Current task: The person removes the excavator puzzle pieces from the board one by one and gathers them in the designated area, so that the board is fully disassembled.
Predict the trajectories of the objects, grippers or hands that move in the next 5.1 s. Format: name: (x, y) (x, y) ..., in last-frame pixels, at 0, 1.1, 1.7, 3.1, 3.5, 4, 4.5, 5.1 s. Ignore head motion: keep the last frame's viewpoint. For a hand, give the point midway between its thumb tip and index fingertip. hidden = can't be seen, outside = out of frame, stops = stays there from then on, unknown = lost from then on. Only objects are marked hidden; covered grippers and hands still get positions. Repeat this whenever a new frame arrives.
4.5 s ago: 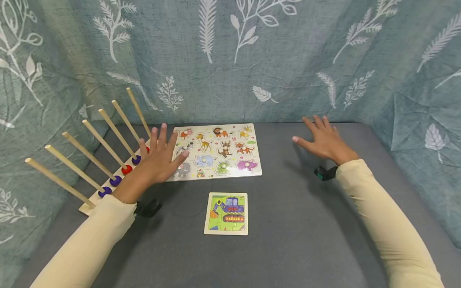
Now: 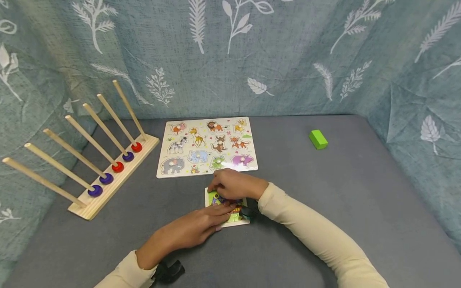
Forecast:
green jigsaw corner piece with excavator arm joint: (214, 196) (213, 195) (218, 189) (252, 182) (256, 183) (257, 183) (256, 185) hidden
right hand: (204, 188) (204, 188) (208, 183) (241, 175) (245, 177) (244, 177) (235, 177) (221, 182)

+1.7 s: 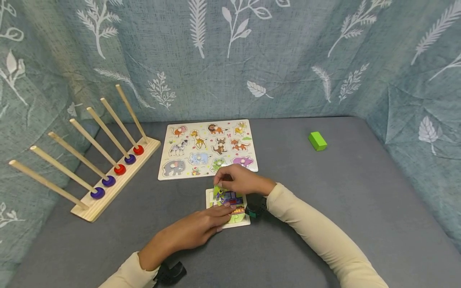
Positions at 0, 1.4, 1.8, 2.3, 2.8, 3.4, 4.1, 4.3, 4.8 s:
green jigsaw corner piece with excavator arm joint: (219, 190) (252, 183) (257, 184) stops
right hand: (209, 184) (241, 177) (245, 178) (245, 178) (235, 178) (222, 184) (217, 189) (215, 190) (214, 191)

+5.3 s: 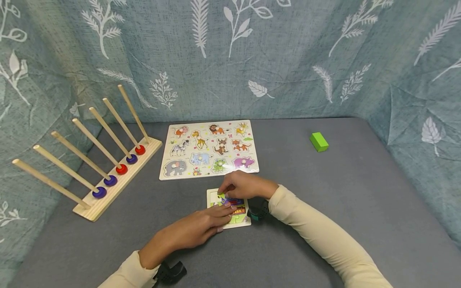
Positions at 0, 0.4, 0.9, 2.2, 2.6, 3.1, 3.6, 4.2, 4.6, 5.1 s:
green and blue jigsaw piece with cab window: (225, 196) (225, 196) (225, 195) (227, 193) (230, 191) (237, 187) (248, 183) (263, 179) (268, 181) (270, 183)
right hand: (214, 193) (213, 194) (212, 193) (217, 188) (220, 186) (228, 180) (238, 178) (253, 174) (256, 177) (259, 178)

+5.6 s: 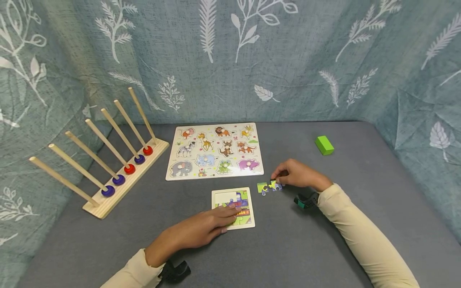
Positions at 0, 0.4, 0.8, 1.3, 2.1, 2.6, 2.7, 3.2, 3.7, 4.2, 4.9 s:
right hand: (265, 180) (262, 176) (253, 178) (239, 187) (231, 193) (231, 195) (231, 195) (230, 194) (230, 194) (230, 192) (230, 189)

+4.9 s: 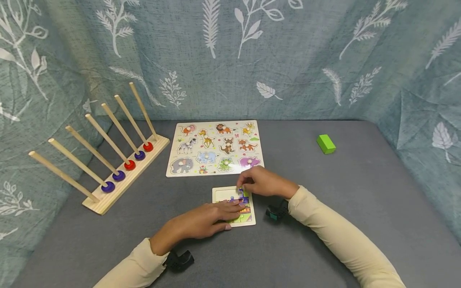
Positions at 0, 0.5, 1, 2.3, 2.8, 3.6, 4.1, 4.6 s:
green jigsaw corner piece with blue cab rear: (244, 194) (244, 193) (254, 189) (288, 181) stops
right hand: (231, 187) (232, 188) (241, 183) (274, 174) (277, 177) stops

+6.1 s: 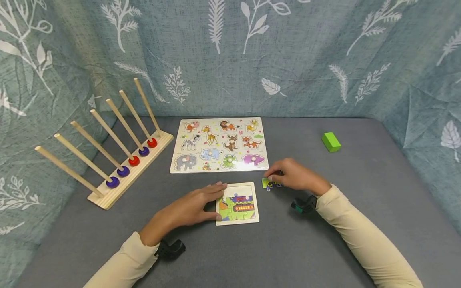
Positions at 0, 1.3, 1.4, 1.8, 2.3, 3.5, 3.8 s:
right hand: (257, 177) (224, 194) (223, 194) (220, 195) stops

